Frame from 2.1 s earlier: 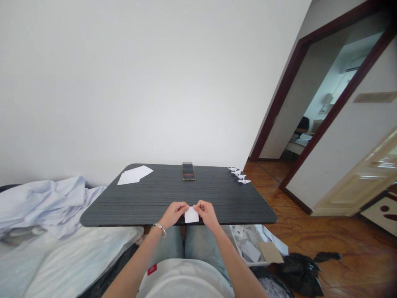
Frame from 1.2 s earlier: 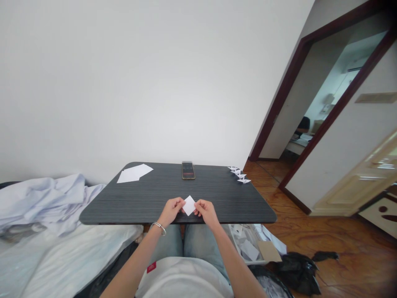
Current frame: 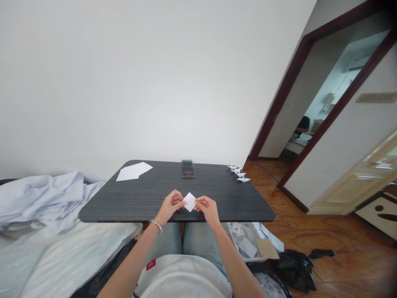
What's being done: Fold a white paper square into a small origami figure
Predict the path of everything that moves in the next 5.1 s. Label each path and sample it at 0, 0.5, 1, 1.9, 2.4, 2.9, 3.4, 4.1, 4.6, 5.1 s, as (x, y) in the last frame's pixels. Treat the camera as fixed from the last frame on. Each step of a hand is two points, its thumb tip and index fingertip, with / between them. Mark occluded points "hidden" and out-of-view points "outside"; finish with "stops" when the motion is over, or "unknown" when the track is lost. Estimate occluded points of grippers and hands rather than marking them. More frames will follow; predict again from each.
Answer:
left hand: (186, 201)/(182, 199) (185, 201)/(180, 200) (186, 203)/(185, 200) (185, 202)/(187, 196) (184, 202)/(185, 204) (185, 202)/(185, 196) (188, 206)/(189, 198) (188, 207)/(187, 207) (186, 205)/(186, 207) (189, 209)/(189, 196)

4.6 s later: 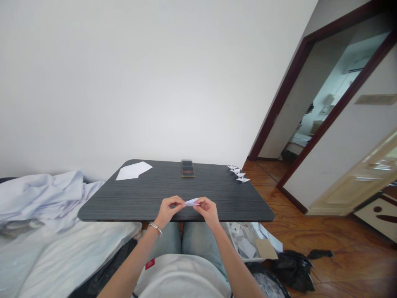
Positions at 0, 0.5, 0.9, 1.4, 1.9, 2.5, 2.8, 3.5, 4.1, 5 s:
folded white paper square: (192, 202) (192, 203) (191, 209) (192, 212) (194, 213) (193, 212) (193, 214) (193, 215) (195, 210) (195, 210)
left hand: (186, 205)/(186, 207) (188, 209)/(189, 196) (188, 206)/(188, 205) (191, 206)/(190, 208) (193, 215)/(194, 206) (190, 209)/(191, 208) (191, 210)/(189, 211) (190, 213)/(193, 212) (189, 211)/(199, 210) (191, 209)/(192, 205)
right hand: (194, 207)/(196, 205) (195, 206)/(196, 205) (194, 208)/(197, 211) (196, 208)/(200, 210) (198, 208)/(201, 210) (198, 208)/(199, 209) (197, 210)/(201, 212) (198, 210)/(200, 211) (200, 205)/(196, 210) (200, 205)/(199, 212)

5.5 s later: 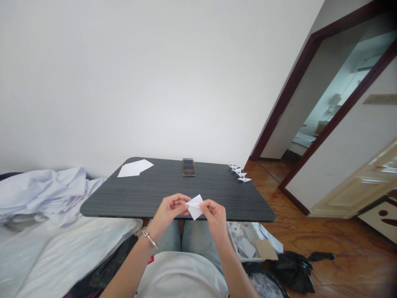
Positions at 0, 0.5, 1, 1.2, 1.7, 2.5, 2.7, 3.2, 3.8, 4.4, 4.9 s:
left hand: (191, 207)/(191, 200) (192, 205)/(192, 203) (191, 205)/(193, 198) (193, 206)/(194, 199) (194, 207)/(196, 201) (194, 206)/(195, 204) (194, 207)/(195, 204) (195, 208)/(193, 208) (192, 206)/(193, 206) (193, 208)/(191, 209) (194, 209)/(191, 210)
right hand: (200, 204)/(199, 210) (199, 204)/(199, 211) (199, 204)/(198, 212) (199, 204)/(198, 212) (197, 204)/(197, 212) (199, 201)/(199, 205) (199, 204)/(197, 204) (203, 203)/(200, 212) (203, 216)/(197, 210) stops

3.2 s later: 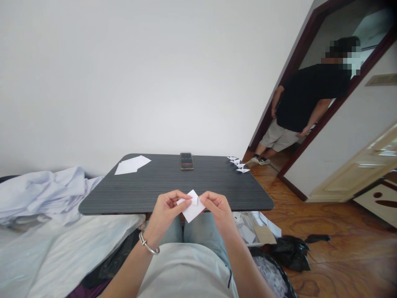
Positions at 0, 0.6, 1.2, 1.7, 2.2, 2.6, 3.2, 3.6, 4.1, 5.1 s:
left hand: (193, 202)/(191, 202) (189, 200)/(190, 201) (191, 202)/(189, 203) (191, 203)/(188, 204) (192, 203)/(189, 204) (193, 203)/(190, 203) (193, 202)/(191, 203) (195, 200)/(192, 194) (182, 193)/(186, 186) (188, 198)/(189, 204)
right hand: (201, 197)/(198, 206) (200, 210)/(195, 204) (199, 210)/(194, 206) (199, 210)/(195, 207) (200, 210)/(195, 207) (203, 203)/(196, 208) (197, 197)/(197, 207) (197, 197)/(198, 206) (201, 194)/(201, 202) (201, 194)/(201, 202)

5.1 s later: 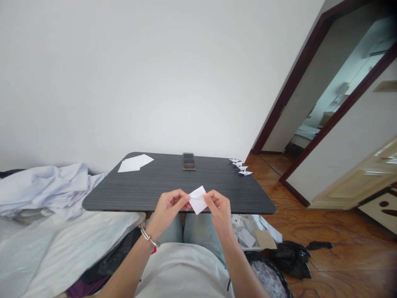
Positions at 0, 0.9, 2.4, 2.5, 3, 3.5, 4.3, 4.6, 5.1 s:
left hand: (191, 198)/(192, 204) (193, 197)/(192, 206) (193, 196)/(186, 208) (192, 196)/(186, 207) (192, 196)/(187, 207) (199, 199)/(192, 211) stops
right hand: (204, 194)/(204, 203) (203, 194)/(203, 203) (201, 202)/(199, 208) (201, 203)/(198, 208) (203, 204)/(197, 201) (201, 197)/(202, 206) stops

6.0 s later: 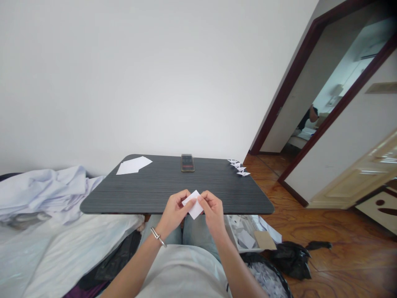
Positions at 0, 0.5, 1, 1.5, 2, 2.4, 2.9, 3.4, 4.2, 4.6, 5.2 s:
left hand: (196, 199)/(191, 206) (197, 200)/(190, 205) (190, 195)/(189, 202) (192, 196)/(191, 203) (192, 196)/(190, 205) (191, 195)/(188, 204) (186, 192)/(183, 201) (194, 199)/(190, 204) (198, 206)/(193, 211) (197, 206)/(193, 208) (191, 197)/(192, 186)
right hand: (198, 197)/(199, 205) (198, 198)/(199, 207) (197, 197)/(199, 203) (195, 198)/(197, 205) (193, 200)/(195, 209) (191, 201)/(194, 210) (190, 206)/(193, 213) (195, 196)/(196, 204) (197, 196)/(198, 202) (199, 195)/(199, 200) (197, 196)/(196, 191)

